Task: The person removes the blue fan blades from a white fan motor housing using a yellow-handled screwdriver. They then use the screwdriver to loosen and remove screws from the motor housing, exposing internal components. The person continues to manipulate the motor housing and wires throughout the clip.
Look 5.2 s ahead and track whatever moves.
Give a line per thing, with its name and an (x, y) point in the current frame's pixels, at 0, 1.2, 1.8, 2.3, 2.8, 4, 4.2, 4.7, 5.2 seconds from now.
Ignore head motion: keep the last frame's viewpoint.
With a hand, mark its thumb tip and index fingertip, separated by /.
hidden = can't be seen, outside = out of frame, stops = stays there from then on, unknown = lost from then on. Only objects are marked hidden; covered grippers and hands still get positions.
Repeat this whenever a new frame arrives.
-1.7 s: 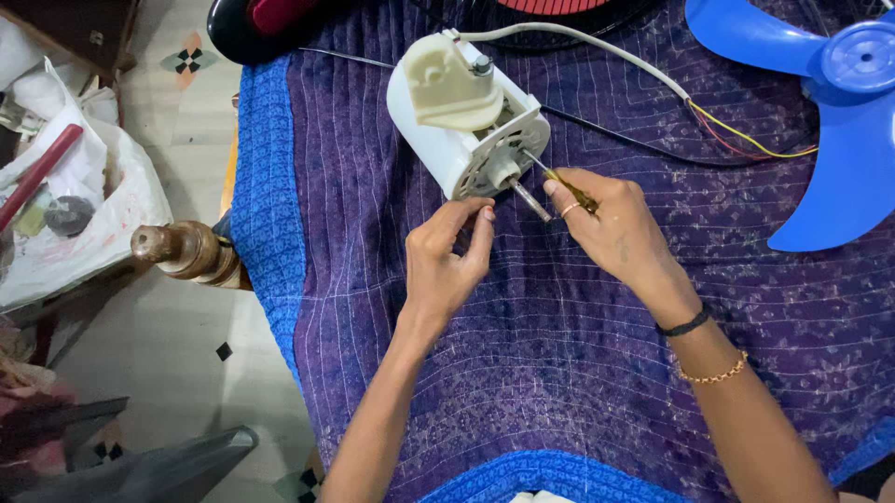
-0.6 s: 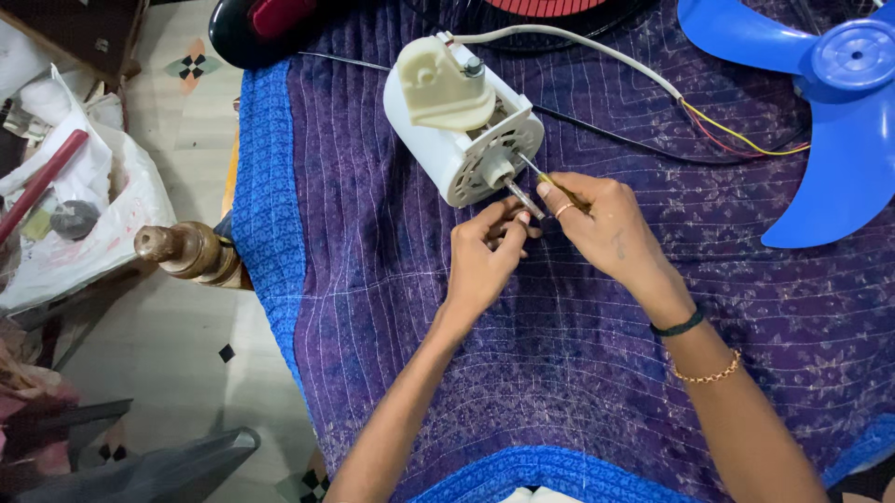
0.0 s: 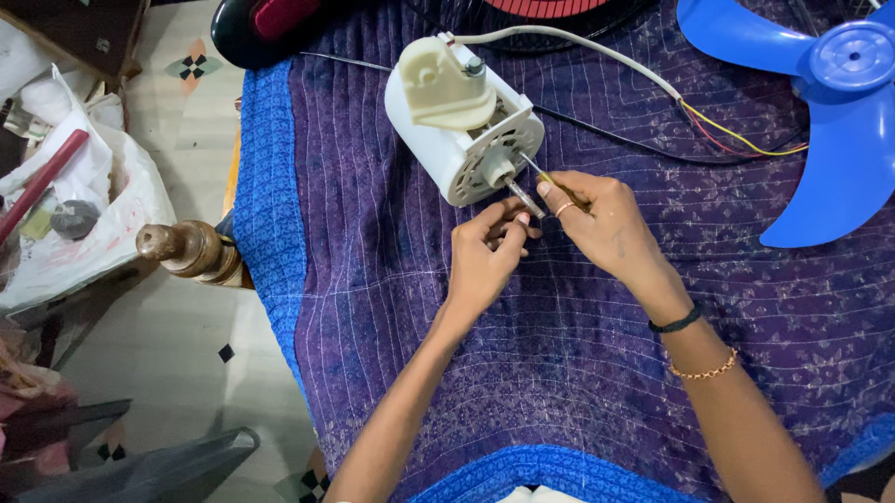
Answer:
yellow-handled screwdriver: (559, 187) (563, 198) (568, 202) (572, 198) (569, 201) (579, 197) (574, 200) (614, 192) (595, 153)
left hand: (522, 218)/(527, 200) (542, 193)/(556, 188) (554, 201)/(570, 197) (560, 204)/(575, 191) (568, 205)/(574, 181) (574, 203)/(569, 176) (572, 200)/(567, 180) (559, 236)/(563, 225) (420, 157)/(419, 154)
right hand: (544, 187)/(541, 180) (583, 220)/(572, 235) (573, 219)/(577, 201) (590, 221)/(597, 210) (596, 210)/(584, 228) (584, 210)/(598, 202) (575, 217)/(591, 193) (607, 200)/(625, 181) (536, 173)/(536, 157)

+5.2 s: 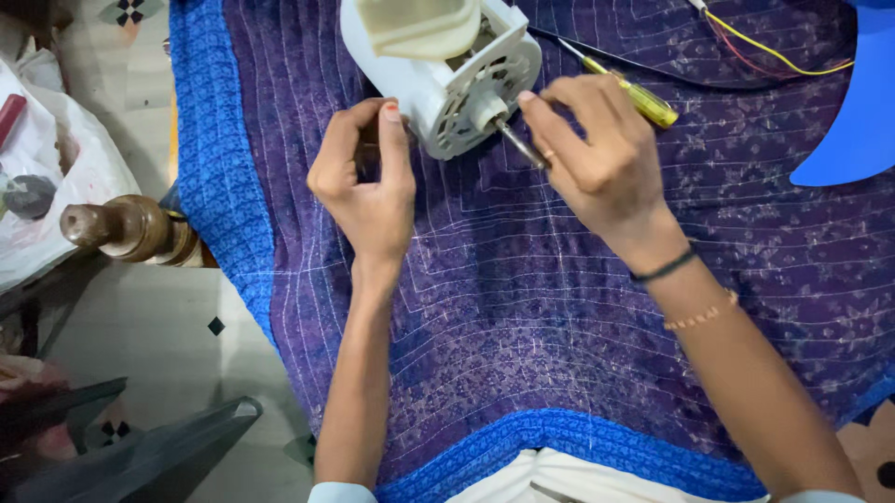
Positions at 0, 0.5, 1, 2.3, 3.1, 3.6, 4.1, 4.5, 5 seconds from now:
yellow-handled screwdriver: (624, 87) (624, 87) (624, 87) (624, 87) (624, 87) (624, 87) (624, 87) (616, 77) (565, 210)
small metal screw: hidden hidden hidden hidden hidden hidden (662, 45) (658, 54) (651, 71)
left hand: (392, 108)/(391, 104) (392, 112)/(395, 110) (404, 117)/(404, 116) (400, 114)/(400, 117) (399, 111)/(400, 113) (400, 110)/(401, 113) (402, 108)/(403, 110) (399, 108)/(398, 107) (427, 109)/(344, 38)
right hand: (541, 116)/(539, 96) (520, 104)/(520, 89) (529, 92)/(527, 77) (513, 87)/(515, 83) (516, 81)/(503, 98) (529, 78)/(519, 83) (682, 45)/(694, 32) (630, 108)/(646, 79) (599, 226)/(567, 239)

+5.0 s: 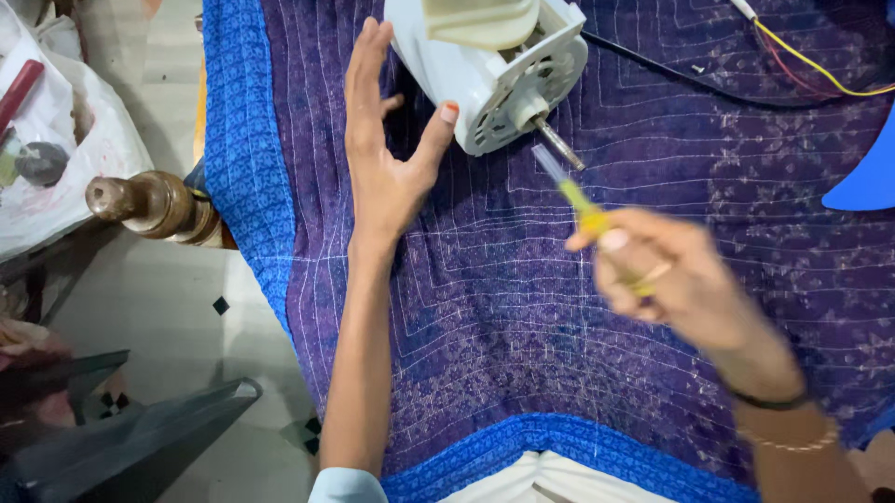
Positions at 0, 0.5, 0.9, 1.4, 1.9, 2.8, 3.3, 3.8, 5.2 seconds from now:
yellow-handled screwdriver: (589, 214) (524, 195) (520, 203) (519, 200) (516, 192) (532, 211) (525, 205) (525, 206) (523, 175)
white fan motor housing: (484, 57) (475, 73) (479, 76) (478, 80) (480, 78) (471, 74) (472, 75) (473, 77) (473, 62)
left hand: (455, 113)/(383, 40) (487, 120)/(392, 4) (487, 117)/(398, 15) (486, 120)/(404, 17) (490, 112)/(407, 16) (482, 111)/(383, 10) (481, 114)/(386, 11) (480, 113)/(387, 12) (495, 106)/outside
right hand: (616, 233)/(583, 245) (541, 197)/(519, 233) (537, 192)/(517, 235) (531, 184)/(516, 229) (505, 197)/(530, 215) (520, 206)/(522, 206) (540, 191)/(515, 228) (540, 188)/(516, 227) (540, 175)/(547, 158)

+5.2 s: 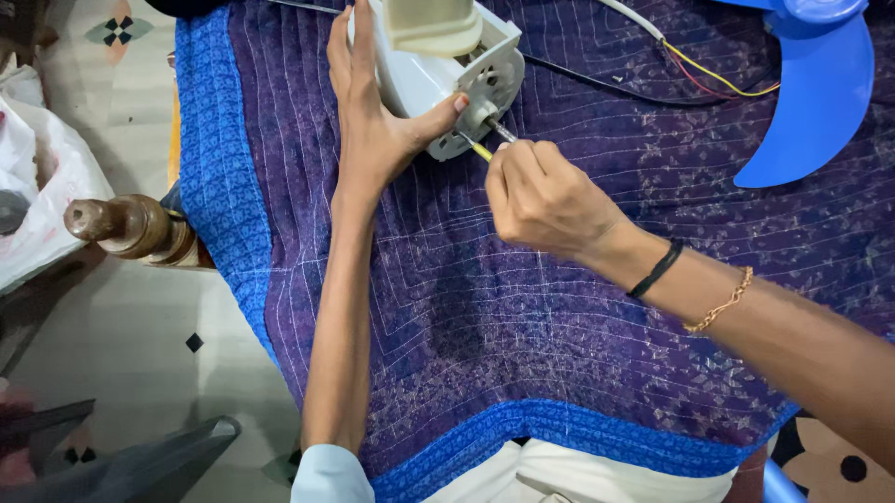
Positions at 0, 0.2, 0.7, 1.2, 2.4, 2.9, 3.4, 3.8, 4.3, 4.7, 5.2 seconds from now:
yellow-handled screwdriver: (491, 158) (491, 177) (486, 193) (487, 192) (475, 165) (485, 176) (495, 188) (486, 190) (499, 193) (499, 183) (508, 189)
left hand: (464, 107)/outside (459, 108)/(346, 6) (454, 116)/(348, 23) (454, 120)/(353, 26) (457, 115)/(349, 11) (452, 161)/(465, 166) (470, 159)/(484, 165) (466, 163)/(484, 156) (493, 182)/(496, 173) (494, 181)/(500, 155) (494, 185)/(491, 160)
right hand: (508, 164)/(513, 147) (490, 188)/(508, 186) (501, 172)/(484, 219) (498, 172)/(489, 217) (491, 186)/(498, 162) (438, 189)/(467, 150) (522, 199)/(537, 204) (505, 227)/(502, 235) (505, 223)/(525, 215) (532, 207)/(520, 231) (517, 222)/(529, 199)

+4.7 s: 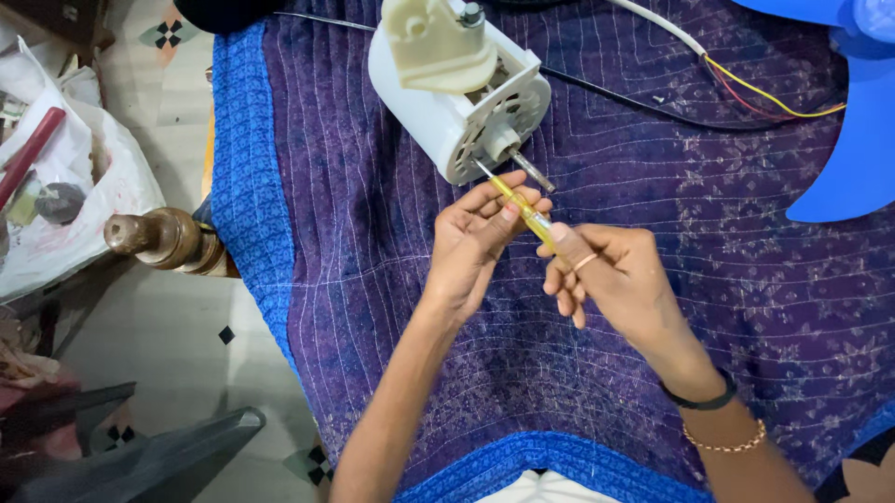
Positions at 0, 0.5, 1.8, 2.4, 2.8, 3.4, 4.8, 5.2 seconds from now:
yellow-handled screwdriver: (522, 207) (531, 212) (533, 220) (539, 219) (537, 217) (531, 220) (413, 206) (418, 206)
left hand: (516, 205)/(524, 175) (516, 208)/(515, 179) (520, 211)/(518, 186) (523, 213)/(517, 181) (519, 214)/(519, 182) (518, 212)/(519, 185) (416, 207)/(426, 196) (418, 209)/(428, 195)
right hand: (556, 234)/(542, 257) (539, 249)/(553, 224) (534, 251)/(540, 226) (543, 248)/(552, 211) (546, 245)/(556, 223) (542, 245)/(546, 237) (487, 160)/(476, 173) (483, 164)/(474, 174)

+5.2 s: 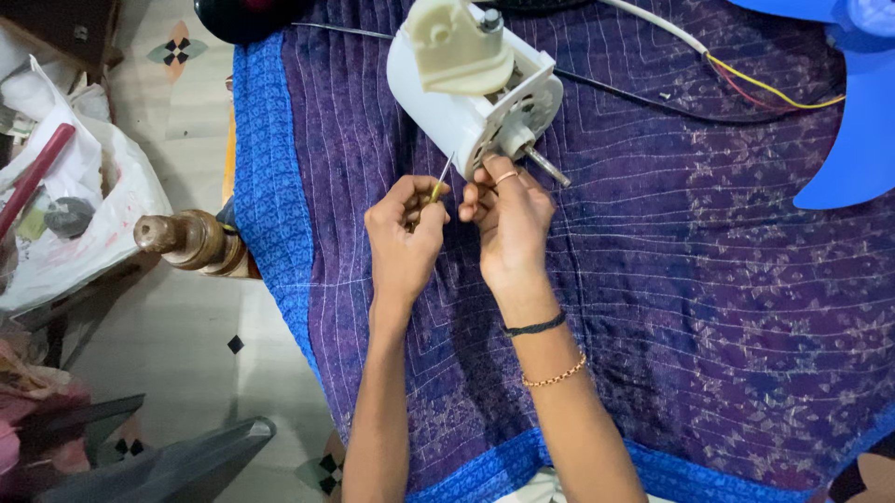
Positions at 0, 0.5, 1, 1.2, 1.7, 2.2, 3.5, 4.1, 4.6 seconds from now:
yellow-handled screwdriver: (431, 201) (430, 203) (418, 200) (419, 197) (534, 227) (564, 226) hidden (532, 184) (526, 166)
white fan motor housing: (473, 92) (473, 92) (473, 92) (473, 92) (473, 92) (467, 102) (404, 149) (425, 86) (427, 84)
white cable with yellow and red wires: (649, 15) (649, 15) (649, 15) (649, 15) (649, 15) (649, 15) hidden outside outside
left hand: (431, 204)/(440, 191) (429, 203)/(438, 191) (417, 193)/(423, 175) (417, 184)/(419, 165) (526, 217)/(515, 202) (474, 22)/(463, 1) (437, 211)/(327, 131) (449, 137)/(358, 56) (448, 141)/(359, 61)
right hand: (494, 158)/(485, 168) (484, 165)/(478, 163) (687, 123)/(680, 125) (693, 77)/(702, 72) (541, 263)/(540, 275) (569, 247)/(569, 239) unknown

